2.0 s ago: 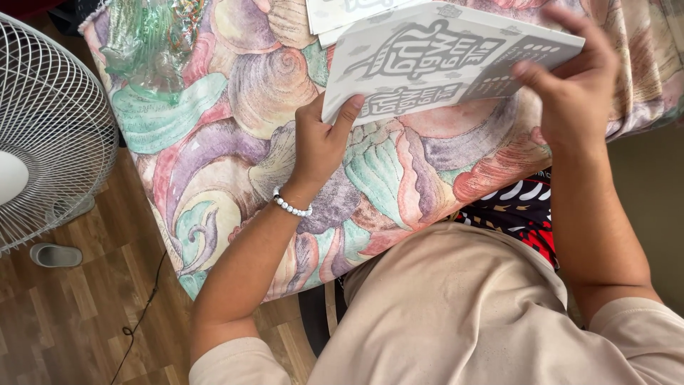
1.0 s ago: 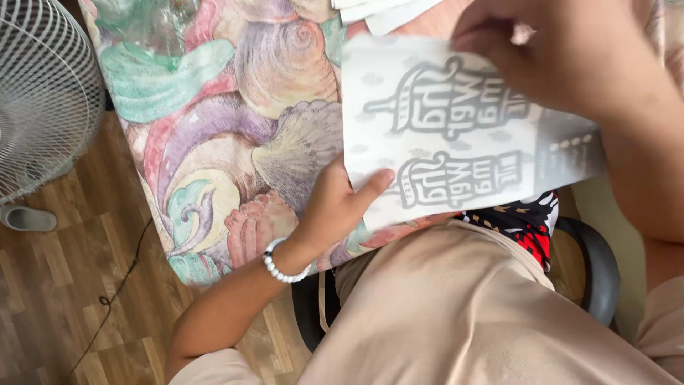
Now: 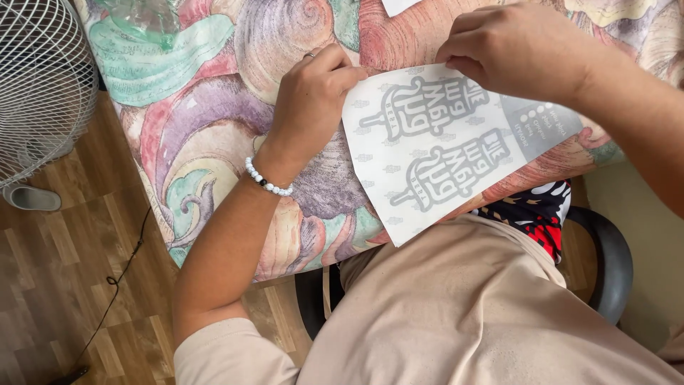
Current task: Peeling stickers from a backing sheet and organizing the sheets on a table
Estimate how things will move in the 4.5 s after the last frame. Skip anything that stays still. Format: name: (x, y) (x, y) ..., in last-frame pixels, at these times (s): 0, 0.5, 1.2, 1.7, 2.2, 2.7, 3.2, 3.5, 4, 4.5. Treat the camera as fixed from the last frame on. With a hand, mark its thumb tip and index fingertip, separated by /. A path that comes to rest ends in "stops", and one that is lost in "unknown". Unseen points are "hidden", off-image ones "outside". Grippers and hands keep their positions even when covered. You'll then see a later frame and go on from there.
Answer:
white printed shawarma paper wrapper: (454, 139) (452, 143) (454, 140) (454, 139) (465, 137) (465, 138) (467, 139) (470, 139) (466, 132) (463, 136)
left hand: (351, 77)/(364, 76) (353, 76)/(356, 80) (356, 78)/(351, 98) (356, 71)/(376, 68) (373, 114)/(390, 77) (361, 111)/(404, 66) (388, 104)/(421, 73) (388, 106)/(432, 68) (394, 111)/(429, 66) (372, 105)/(398, 73)
right hand: (450, 57)/(447, 64) (465, 66)/(424, 66) (452, 68)/(390, 77) (450, 69)/(389, 77) (533, 43)/(494, 46) (563, 47)/(477, 54) (546, 52)/(466, 61) (544, 54)/(474, 62) (559, 44)/(542, 41) (557, 58)/(537, 52)

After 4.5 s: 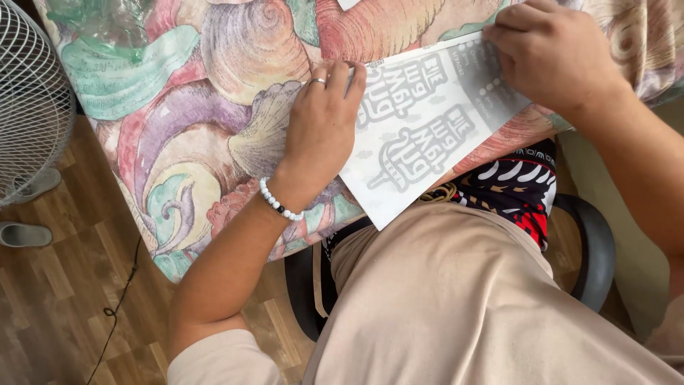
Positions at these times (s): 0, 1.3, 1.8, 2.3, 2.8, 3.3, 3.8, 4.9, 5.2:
white printed shawarma paper wrapper: (430, 120) (490, 40) (449, 10) (441, 82) (418, 92) (422, 74) (424, 79) (421, 98) (418, 92)
left hand: (338, 98)/(358, 65) (415, 37)/(414, 16) (379, 56)/(383, 45) (346, 102)/(322, 60) (331, 104)/(329, 93) (330, 97)/(327, 74) (320, 94)/(323, 82) (329, 119)/(324, 107) (328, 122)/(323, 96)
right hand: (507, 38)/(488, 34) (599, 2)/outside (494, 12)/(497, 20) (422, 40)/(420, 28) (382, 62)/(381, 44) (375, 175)/(375, 155) (374, 203)/(363, 160) unknown

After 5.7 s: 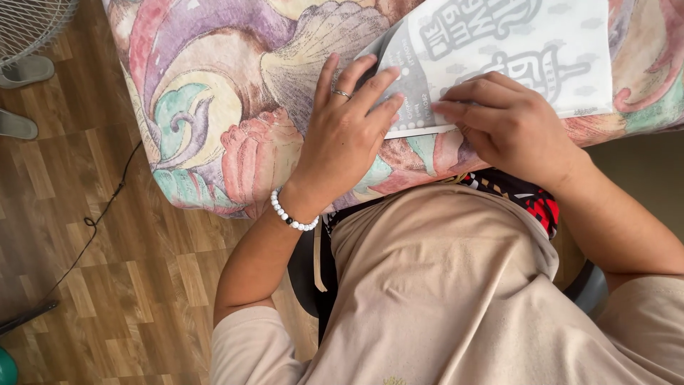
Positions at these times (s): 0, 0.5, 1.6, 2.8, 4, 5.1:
white printed shawarma paper wrapper: (492, 56) (486, 71) (489, 75) (497, 88) (494, 62) (497, 56)
left hand: (395, 109)/(399, 99) (392, 124)/(400, 98) (399, 141)/(405, 121) (393, 140)/(403, 136) (398, 117)/(409, 112) (374, 117)/(404, 93)
right hand: (456, 111)/(433, 109) (423, 42)/(405, 7) (437, 103)/(445, 109) (457, 146)/(461, 127) (495, 102)/(484, 98) (463, 106)/(462, 101)

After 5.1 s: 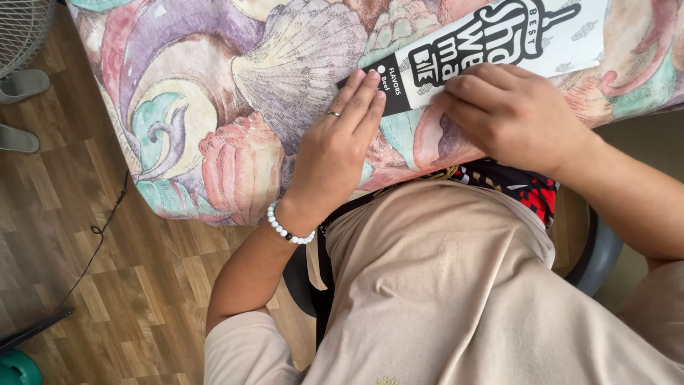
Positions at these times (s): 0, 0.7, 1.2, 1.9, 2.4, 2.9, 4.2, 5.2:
white printed shawarma paper wrapper: (476, 49) (475, 56) (479, 55) (506, 29) (462, 49) (474, 54) (465, 55) (478, 50)
left hand: (357, 118)/(383, 93) (358, 116)/(382, 97) (371, 113)/(382, 101) (368, 114)/(374, 114) (368, 124)/(417, 95) (378, 114)/(405, 94) (375, 126)/(431, 92) (393, 79)/(384, 68)
right hand: (444, 103)/(444, 97) (503, 91)/(500, 85) (522, 87)/(519, 82) (414, 37)/(450, 63) (536, 14)/(547, 30) (562, 69)/(545, 71) unknown

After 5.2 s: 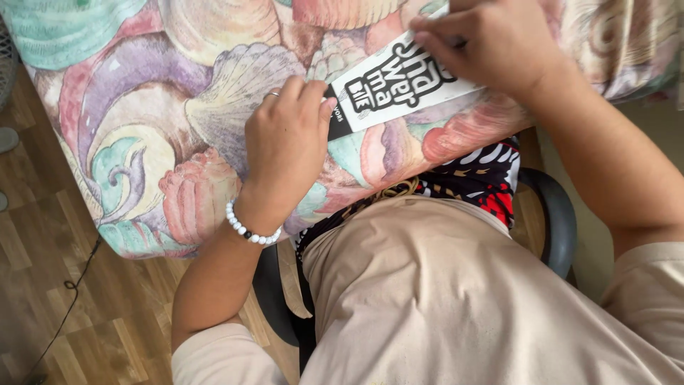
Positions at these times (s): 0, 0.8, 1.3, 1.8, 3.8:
white printed shawarma paper wrapper: (404, 77) (444, 15) (579, 33) hidden hidden
left hand: (333, 107)/(323, 99) (366, 16)/(354, 14) (412, 9)/(407, 14) outside outside
right hand: (416, 36)/(416, 30) outside (626, 23)/(627, 39) unknown

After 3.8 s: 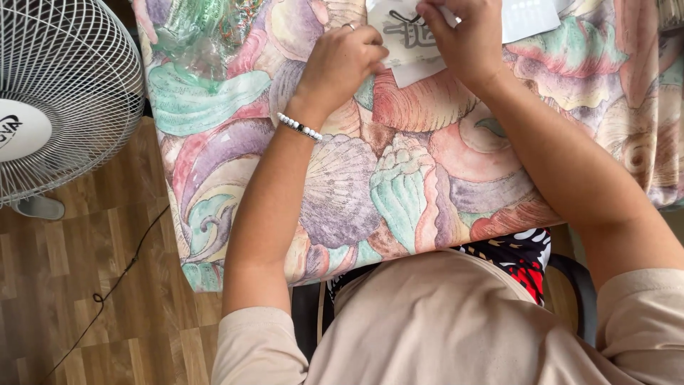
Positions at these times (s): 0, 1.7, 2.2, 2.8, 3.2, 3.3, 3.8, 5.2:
white printed shawarma paper wrapper: (427, 30) (458, 21) (453, 48) (480, 85) (496, 108) (498, 111) (496, 126) (506, 124)
small white bottle: (444, 13) outside hidden hidden hidden hidden hidden hidden
left hand: (387, 68)/(382, 56) outside (371, 62)/(367, 74) (384, 108)/(386, 99) (413, 131)/(413, 116) (414, 129)/(408, 104) (419, 136)/(419, 125) (417, 138)/(419, 119)
right hand: (421, 3)/(431, 15) (423, 11)/(434, 1) outside (557, 87)/(588, 42) (557, 106)/(585, 84) (563, 112)/(595, 85) (559, 127)/(583, 99) (574, 135)/(589, 127)

